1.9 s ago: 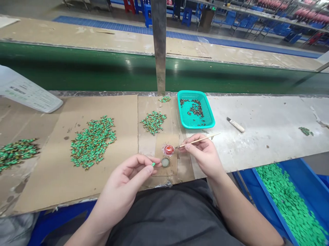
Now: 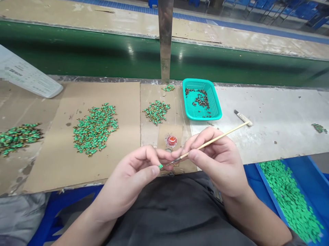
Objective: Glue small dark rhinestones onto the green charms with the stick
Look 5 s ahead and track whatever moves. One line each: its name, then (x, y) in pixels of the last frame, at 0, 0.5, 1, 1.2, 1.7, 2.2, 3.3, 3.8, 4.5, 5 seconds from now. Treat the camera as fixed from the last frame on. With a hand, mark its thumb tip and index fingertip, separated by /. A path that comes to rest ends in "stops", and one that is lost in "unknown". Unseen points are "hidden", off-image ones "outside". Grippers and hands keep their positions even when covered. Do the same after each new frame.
thin wooden glue brush stick: (207, 143) (206, 145) (208, 147) (208, 147) (209, 148) (212, 148) (217, 148) (213, 106) (202, 113) (203, 112)
small green charm: (160, 166) (160, 169) (161, 175) (159, 176) (160, 177) (160, 179) (158, 177) (148, 163) (146, 163) (145, 165)
left hand: (166, 163)/(157, 172) (165, 167)/(156, 175) (169, 173)/(158, 182) (166, 175)/(157, 182) (168, 175)/(159, 182) (165, 176)/(160, 182) (163, 174)/(157, 181) (150, 159)/(143, 168) stops
right hand: (188, 150)/(196, 151) (180, 156)/(190, 157) (175, 170)/(187, 164) (176, 173)/(191, 163) (178, 166)/(189, 163) (180, 168)/(192, 163) (190, 158)/(202, 159) (206, 95)/(207, 103) (193, 114)/(193, 109) (194, 110)/(196, 110)

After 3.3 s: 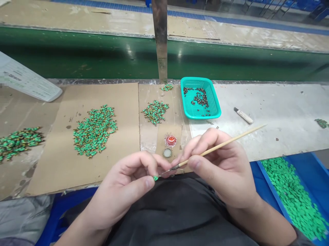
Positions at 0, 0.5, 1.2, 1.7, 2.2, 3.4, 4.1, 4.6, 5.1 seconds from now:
thin wooden glue brush stick: (213, 149) (212, 104) (202, 113) (202, 111) (214, 156) (248, 181) (249, 208) (201, 181) (180, 169)
small green charm: (156, 178) (146, 165) (145, 165) (143, 167) (158, 168) (103, 174) (88, 236) outside outside
left hand: (160, 176)/(155, 182) (148, 160)/(141, 169) (145, 159)/(141, 169) (146, 161)/(141, 169) (163, 166)/(158, 171) (113, 171)/(106, 176) (100, 223)/(84, 245) outside outside
right hand: (186, 160)/(199, 160) (204, 94)/(205, 102) (193, 114)/(192, 109) (193, 109)/(195, 109) (178, 155)/(182, 154) (226, 162)/(216, 163) (227, 193)/(209, 192) unknown

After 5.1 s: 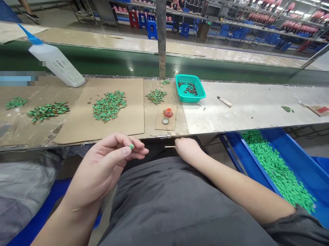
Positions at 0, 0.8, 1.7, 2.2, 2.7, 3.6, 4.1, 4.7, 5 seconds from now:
thin wooden glue brush stick: (175, 146) (214, 134) (177, 84) (183, 81) (198, 79) (198, 92) (195, 107) (196, 97) (195, 99)
small green charm: (132, 146) (130, 134) (136, 119) (140, 111) (161, 98) (169, 103) (169, 106) (167, 106) (168, 108)
left hand: (142, 148)/(131, 151) (137, 133)/(128, 136) unknown
right hand: (173, 152)/(176, 146) (212, 141)/(214, 143) (175, 91)/(176, 87) (182, 88)/(181, 87) (172, 93)/(177, 92) (171, 101)/(170, 100) (174, 99)/(169, 102) (170, 105)/(171, 105) (170, 105)/(171, 107)

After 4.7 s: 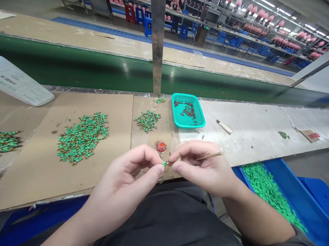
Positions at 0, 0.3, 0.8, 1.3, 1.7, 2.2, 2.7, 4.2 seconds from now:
thin wooden glue brush stick: (205, 157) (204, 162) (206, 167) (200, 156) (199, 158) (208, 181) (205, 193) (192, 160)
small green charm: (164, 164) (166, 168) (166, 168) (165, 166) (164, 169) (163, 174) (164, 175) (163, 170)
small dark rhinestone: (168, 163) (169, 167) (168, 168) (168, 165) (167, 168) (166, 172) (165, 174) (165, 169)
left hand: (163, 165)/(159, 175) (153, 169)/(162, 176) (153, 168)/(164, 177) (164, 168)/(160, 179) (165, 172)/(157, 181) (166, 174)/(155, 187) (167, 176)/(155, 187) (159, 172)/(158, 180)
right hand: (168, 166)/(169, 166) (168, 168)/(170, 172) (168, 169)/(167, 175) (160, 174)/(168, 170) (161, 174)/(168, 171) (168, 173)/(169, 179) (168, 174)/(168, 184) (159, 174)/(166, 175)

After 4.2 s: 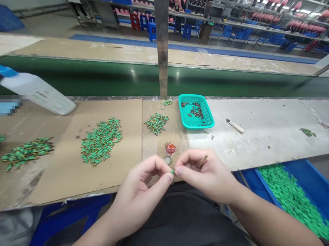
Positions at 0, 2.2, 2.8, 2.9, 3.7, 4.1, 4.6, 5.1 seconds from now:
thin wooden glue brush stick: (202, 162) (250, 165) (250, 183) (251, 185) (242, 153) (230, 146) (220, 145) (202, 136)
right hand: (169, 175)/(176, 177) (234, 154)/(222, 159) (234, 177)/(220, 180) (234, 177)/(221, 182) (231, 143)/(218, 152) (215, 142)/(211, 145) (202, 142)/(202, 147) (194, 137)/(194, 142)

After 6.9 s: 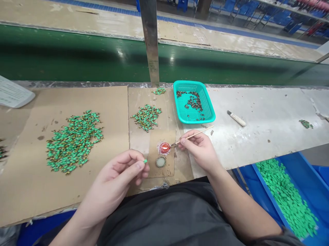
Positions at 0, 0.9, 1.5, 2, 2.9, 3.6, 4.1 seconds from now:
thin wooden glue brush stick: (191, 136) (194, 136) (198, 135) (195, 139) (195, 156) (195, 156) (197, 157)
small green charm: (145, 161) (147, 161) (147, 160) (148, 162) (150, 176) stops
left hand: (152, 162)/(142, 169) (156, 162)/(145, 170) (156, 160)/(147, 167) (155, 159)/(148, 168) (155, 173)/(147, 183) stops
right hand: (177, 139)/(182, 141) (179, 138)/(184, 141) (181, 137)/(187, 141) (178, 141)/(184, 146) (171, 166)/(178, 166) (172, 166)/(179, 167) (170, 169)/(176, 170)

